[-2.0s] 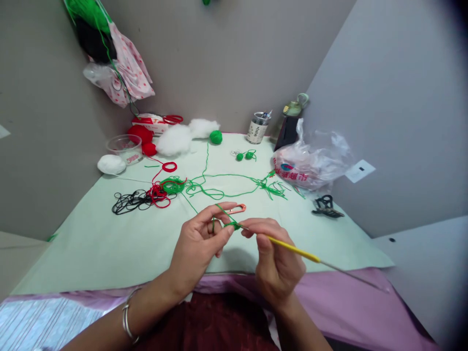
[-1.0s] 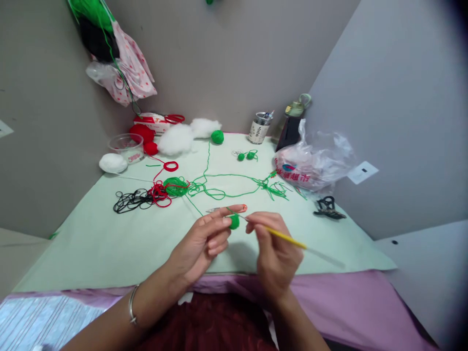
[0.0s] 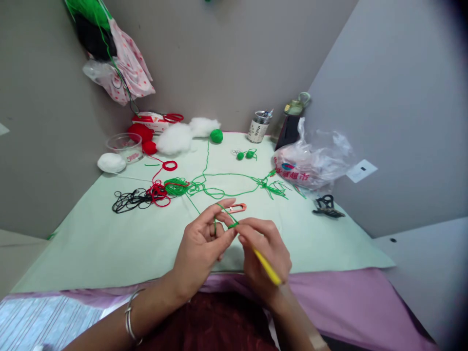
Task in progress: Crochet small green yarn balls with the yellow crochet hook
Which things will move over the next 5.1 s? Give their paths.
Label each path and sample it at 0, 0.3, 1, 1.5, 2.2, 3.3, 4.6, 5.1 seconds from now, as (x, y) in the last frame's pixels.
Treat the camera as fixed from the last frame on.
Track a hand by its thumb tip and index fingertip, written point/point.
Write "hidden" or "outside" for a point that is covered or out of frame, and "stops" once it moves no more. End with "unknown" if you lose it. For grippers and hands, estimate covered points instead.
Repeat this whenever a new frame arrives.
yellow crochet hook: (266, 265) (292, 227) (283, 237) (290, 222) (289, 229) (287, 216) (287, 230) (286, 226)
loose coil of green yarn: (175, 186) (175, 186) (180, 188) (180, 189) (184, 191) (186, 196) (187, 200) (189, 201)
right hand: (245, 236)/(233, 230) (262, 221)/(250, 222) (255, 221)/(244, 221) (270, 220)/(254, 222) (262, 220)/(250, 222) (268, 215)/(255, 221) (256, 220)/(245, 219) (258, 218)/(248, 217)

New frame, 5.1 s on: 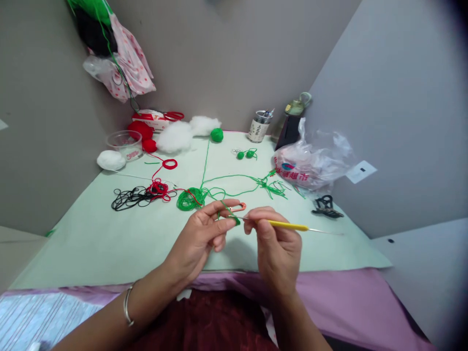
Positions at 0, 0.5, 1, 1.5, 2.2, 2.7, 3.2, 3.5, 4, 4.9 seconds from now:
yellow crochet hook: (287, 225) (286, 216) (295, 248) (291, 227) (300, 229) (291, 247) (272, 262) (289, 238) (286, 225) (303, 263)
small green crochet piece: (235, 221) (237, 222) (233, 223) (238, 226) (233, 236) (224, 241) (223, 228) (233, 236) (225, 237) (220, 235)
loose coil of green yarn: (190, 199) (190, 199) (190, 199) (192, 207) (178, 228) (171, 241) (162, 255) hidden hidden (189, 252)
left hand: (240, 218)/(239, 204) (241, 219)/(243, 207) (239, 223)/(240, 209) (241, 221)/(244, 207) (238, 236)/(246, 210) (229, 242)/(231, 208) (236, 232)/(232, 193) (235, 232)/(236, 204) (228, 239)/(234, 214) (227, 235)/(233, 224)
right hand: (259, 217)/(249, 216) (266, 213)/(253, 216) (254, 235)/(242, 230) (263, 222)/(251, 222) (272, 220)/(256, 225) (242, 232)/(226, 230) (248, 232)/(234, 229) (257, 227)/(243, 225) (266, 220)/(250, 226) (254, 243)/(236, 247)

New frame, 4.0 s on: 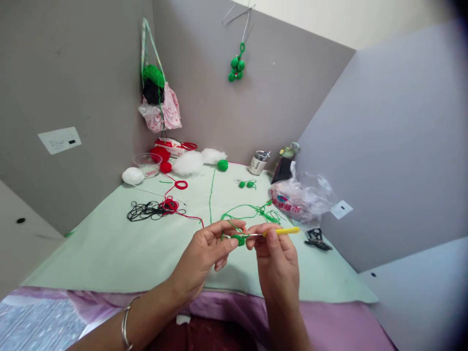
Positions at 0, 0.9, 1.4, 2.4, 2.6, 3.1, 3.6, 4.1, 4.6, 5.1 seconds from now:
yellow crochet hook: (282, 232) (293, 257) (254, 280) (278, 244) (281, 243) (282, 241) (284, 239) (290, 258) (281, 242) (285, 241)
left hand: (244, 239)/(246, 225) (240, 240)/(246, 232) (243, 237)/(241, 218) (248, 241)/(247, 222) (243, 241)/(248, 224) (254, 245)/(251, 224) (249, 238)/(248, 222) (247, 240)/(245, 224) (249, 238)/(248, 222) (245, 236)/(245, 223)
right hand: (269, 228)/(258, 232) (260, 246)/(249, 245) (242, 249)/(236, 240) (254, 235)/(246, 234) (259, 235)/(251, 235) (260, 236)/(252, 236) (265, 234)/(257, 235) (258, 247)/(249, 242) (260, 235)/(251, 236) (259, 234)/(251, 234)

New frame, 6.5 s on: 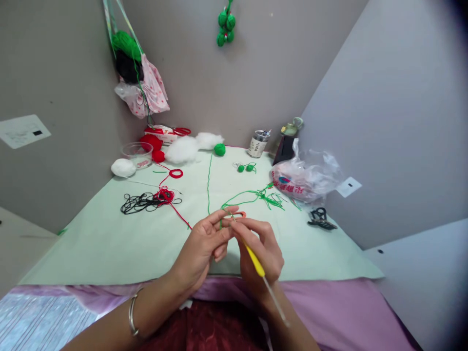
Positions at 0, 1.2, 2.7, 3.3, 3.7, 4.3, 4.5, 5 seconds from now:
yellow crochet hook: (255, 260) (275, 253) (253, 266) (258, 261) (283, 230) (258, 266) (292, 242) (274, 251)
right hand: (241, 232)/(234, 224) (249, 231)/(239, 226) (244, 237)/(235, 230) (245, 232)/(237, 225) (255, 221)/(246, 221) (242, 239)/(234, 232) (257, 230)/(247, 227) (250, 230)/(241, 225)

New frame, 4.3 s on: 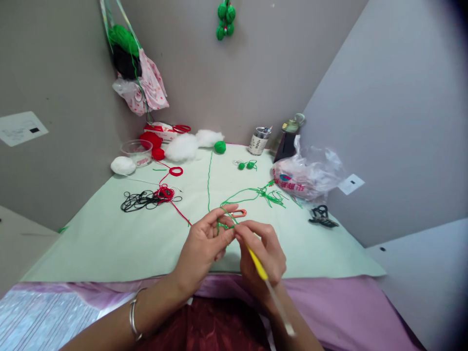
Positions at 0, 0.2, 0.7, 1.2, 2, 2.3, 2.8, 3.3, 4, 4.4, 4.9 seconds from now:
yellow crochet hook: (258, 264) (293, 240) (275, 249) (280, 217) (283, 241) (278, 234) (273, 229) (282, 222) (284, 221) (250, 266) (266, 252)
right hand: (242, 237)/(234, 230) (258, 228)/(247, 225) (250, 227)/(242, 223) (264, 215)/(252, 219) (252, 228)/(242, 223) (248, 224)/(238, 220) (251, 220)/(242, 220) (261, 218)/(251, 219) (266, 219)/(252, 222) (241, 237)/(232, 229) (244, 230)/(236, 224)

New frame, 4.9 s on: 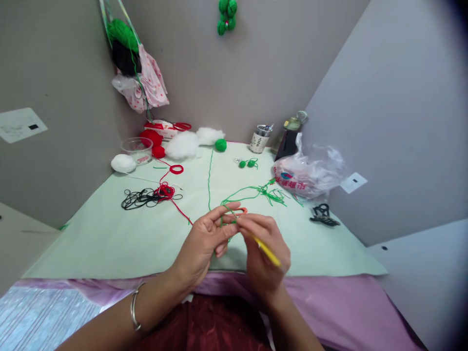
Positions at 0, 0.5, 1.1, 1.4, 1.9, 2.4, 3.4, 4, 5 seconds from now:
yellow crochet hook: (267, 251) (285, 226) (276, 258) (295, 239) (269, 251) (281, 217) (257, 258) (283, 217) (274, 251)
right hand: (245, 228)/(237, 222) (257, 218)/(247, 218) (245, 237)/(235, 228) (259, 226)/(248, 222) (248, 228)/(240, 221) (263, 216)/(252, 218) (243, 229)/(238, 221) (265, 216)/(253, 219) (250, 228)/(243, 221)

